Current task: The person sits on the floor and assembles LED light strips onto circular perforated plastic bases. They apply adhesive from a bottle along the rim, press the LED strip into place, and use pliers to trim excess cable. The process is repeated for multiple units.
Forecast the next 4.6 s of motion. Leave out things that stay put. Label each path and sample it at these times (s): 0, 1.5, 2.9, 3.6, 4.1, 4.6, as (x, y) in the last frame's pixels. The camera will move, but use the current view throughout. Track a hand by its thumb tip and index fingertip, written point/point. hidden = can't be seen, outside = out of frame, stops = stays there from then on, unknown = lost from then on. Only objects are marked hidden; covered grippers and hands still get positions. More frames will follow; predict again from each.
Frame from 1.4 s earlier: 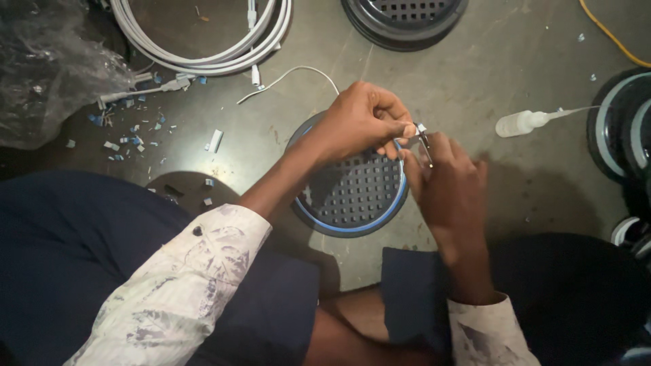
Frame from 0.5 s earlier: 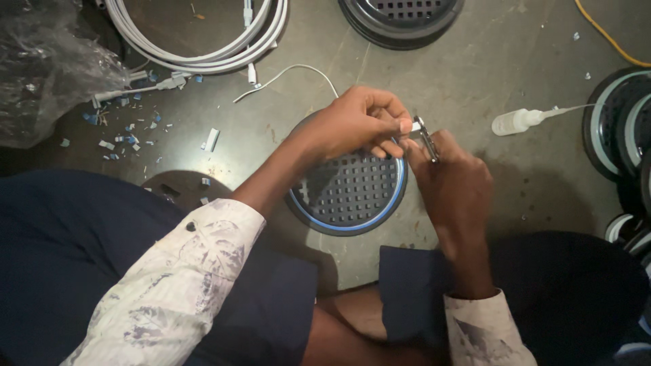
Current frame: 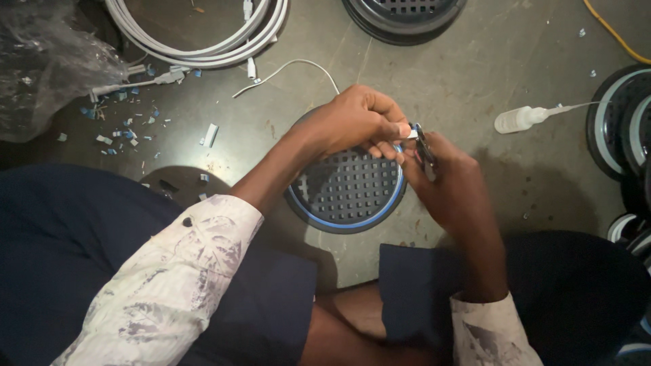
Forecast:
red-handled cutting pliers: (425, 150) (427, 153) (426, 146) (423, 149) (426, 148) (443, 136)
left hand: (407, 129)/(406, 136) (400, 117)/(398, 127) (409, 126)/(402, 134) (403, 130)/(399, 140) (403, 132)/(398, 143) (403, 134)/(393, 142)
right hand: (401, 160)/(416, 149) (409, 162)/(420, 163) (405, 149)/(434, 164) (397, 157)/(430, 163) (400, 164)/(422, 150) (417, 138)/(437, 158)

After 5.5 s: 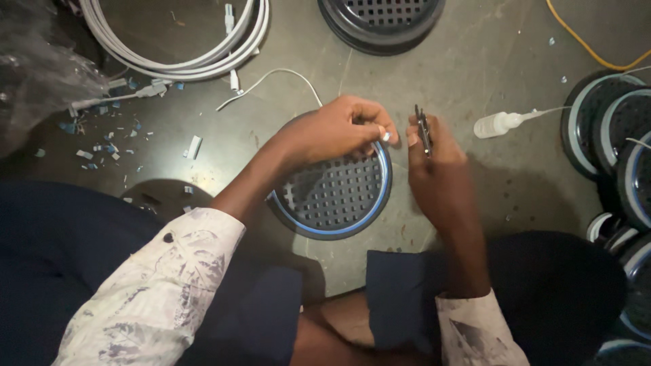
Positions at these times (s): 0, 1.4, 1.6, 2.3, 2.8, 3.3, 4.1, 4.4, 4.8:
red-handled cutting pliers: (423, 132) outside stops
left hand: (384, 135)/(389, 143) (356, 92)/(361, 92) (351, 96)/(355, 97) (349, 103)/(342, 89) (340, 107)/(343, 96) (314, 102)/(323, 97) (308, 154)/(295, 104) (307, 154)/(298, 98) (311, 148)/(291, 107)
right hand: (413, 135)/(415, 123) (372, 110)/(373, 105) (370, 108)/(373, 104) (364, 114)/(367, 106) (363, 116)/(366, 108) (357, 120)/(359, 109) (354, 141)/(352, 111) (354, 149)/(353, 111) (386, 140)/(389, 110)

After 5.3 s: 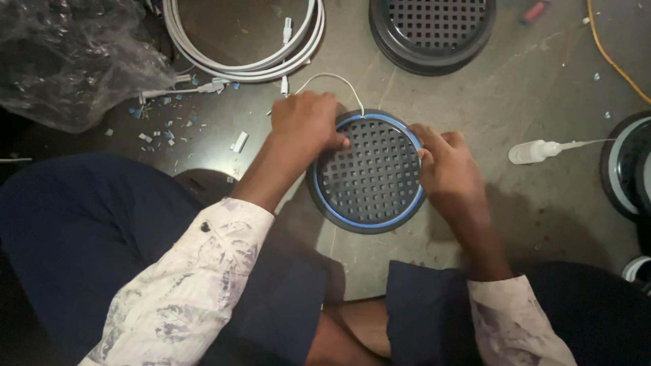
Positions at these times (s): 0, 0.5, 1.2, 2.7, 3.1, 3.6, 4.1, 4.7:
small white glue bottle: (534, 151) (534, 151) (534, 151) (466, 163) (456, 165) (456, 166) (463, 164) (434, 149)
left hand: (344, 142)/(329, 113) (359, 116)/(374, 106) (355, 119)/(373, 109) (355, 120)/(372, 111) (357, 115)/(372, 111) (356, 115)/(373, 110) (355, 113)/(375, 109) (353, 110)/(373, 106)
right hand: (422, 150)/(411, 126) (416, 149)/(406, 125) (432, 162)/(432, 138) (453, 167)/(465, 148) (448, 171)/(457, 150) (448, 172)/(455, 152) (452, 168)/(462, 150) (421, 155)/(430, 139)

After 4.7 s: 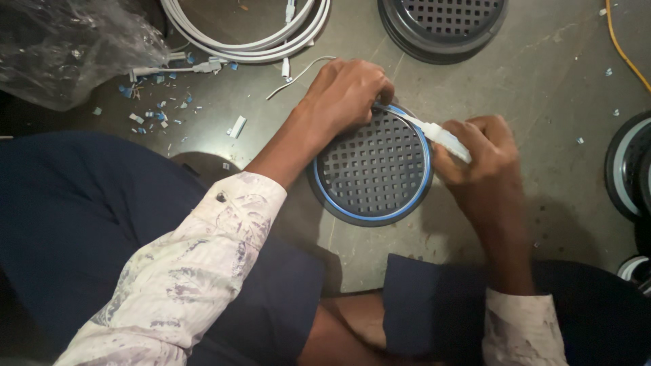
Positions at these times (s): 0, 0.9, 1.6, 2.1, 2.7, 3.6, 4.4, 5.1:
small white glue bottle: (448, 141) (469, 150) (506, 156) (500, 130) stops
left hand: (365, 100)/(385, 96) (365, 100)/(385, 98) (364, 105)/(383, 100) (365, 102)/(383, 99) (364, 105)/(382, 99) (370, 113)/(384, 106) (380, 140)/(408, 125) (313, 132)/(315, 121)
right hand: (434, 147)/(444, 131) (459, 155)/(470, 141) (497, 168)/(511, 153) (490, 139)/(508, 124) (437, 156)/(435, 139) (426, 153)/(424, 134) stops

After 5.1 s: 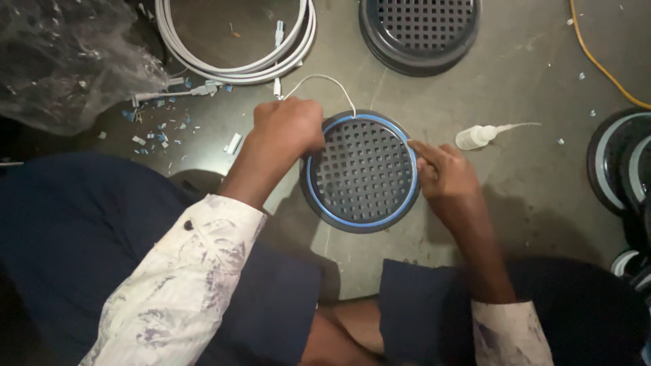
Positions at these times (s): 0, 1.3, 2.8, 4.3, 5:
round black perforated base: (361, 171) (362, 167) outside outside outside
blue and white LED strip: (362, 226) (362, 221) outside outside outside
round black perforated base: (420, 19) (420, 19) (420, 19) outside outside
left hand: (308, 141)/(310, 131) (335, 116)/(307, 132) (380, 64)/(341, 86) (399, 2)/outside outside
right hand: (422, 163)/(413, 143) (422, 158)/(427, 159) (635, 326)/(643, 334) (498, 151)/(507, 179) (484, 159)/(503, 164)

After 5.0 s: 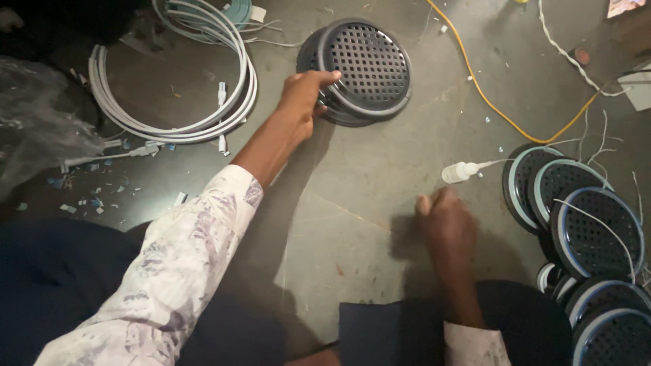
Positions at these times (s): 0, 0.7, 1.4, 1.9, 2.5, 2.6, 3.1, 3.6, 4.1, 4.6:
round black perforated base: (364, 65) (359, 58) (365, 52) (360, 57) (346, 153) (350, 185) (336, 217) (347, 231) stops
blue and white LED strip: hidden hidden hidden hidden hidden hidden (242, 106) (202, 12) (292, 90) (246, 158)
left hand: (336, 74)/(331, 78) (345, 76)/(336, 69) (340, 77)/(327, 63) (330, 89)/(298, 61) (306, 159)/(286, 163) (306, 178)/(292, 183) (218, 115)/(220, 113) (198, 66)/(189, 48) (269, 111)/(290, 125) (222, 173)/(216, 171)
right hand: (422, 201)/(436, 203) (401, 100)/(399, 102) (403, 81)/(406, 80) (397, 106)/(404, 90) (393, 180)/(396, 172) (390, 206)/(392, 199) (377, 227)/(382, 237) (395, 218)/(399, 219) (409, 191)/(396, 183) (390, 200)/(388, 196)

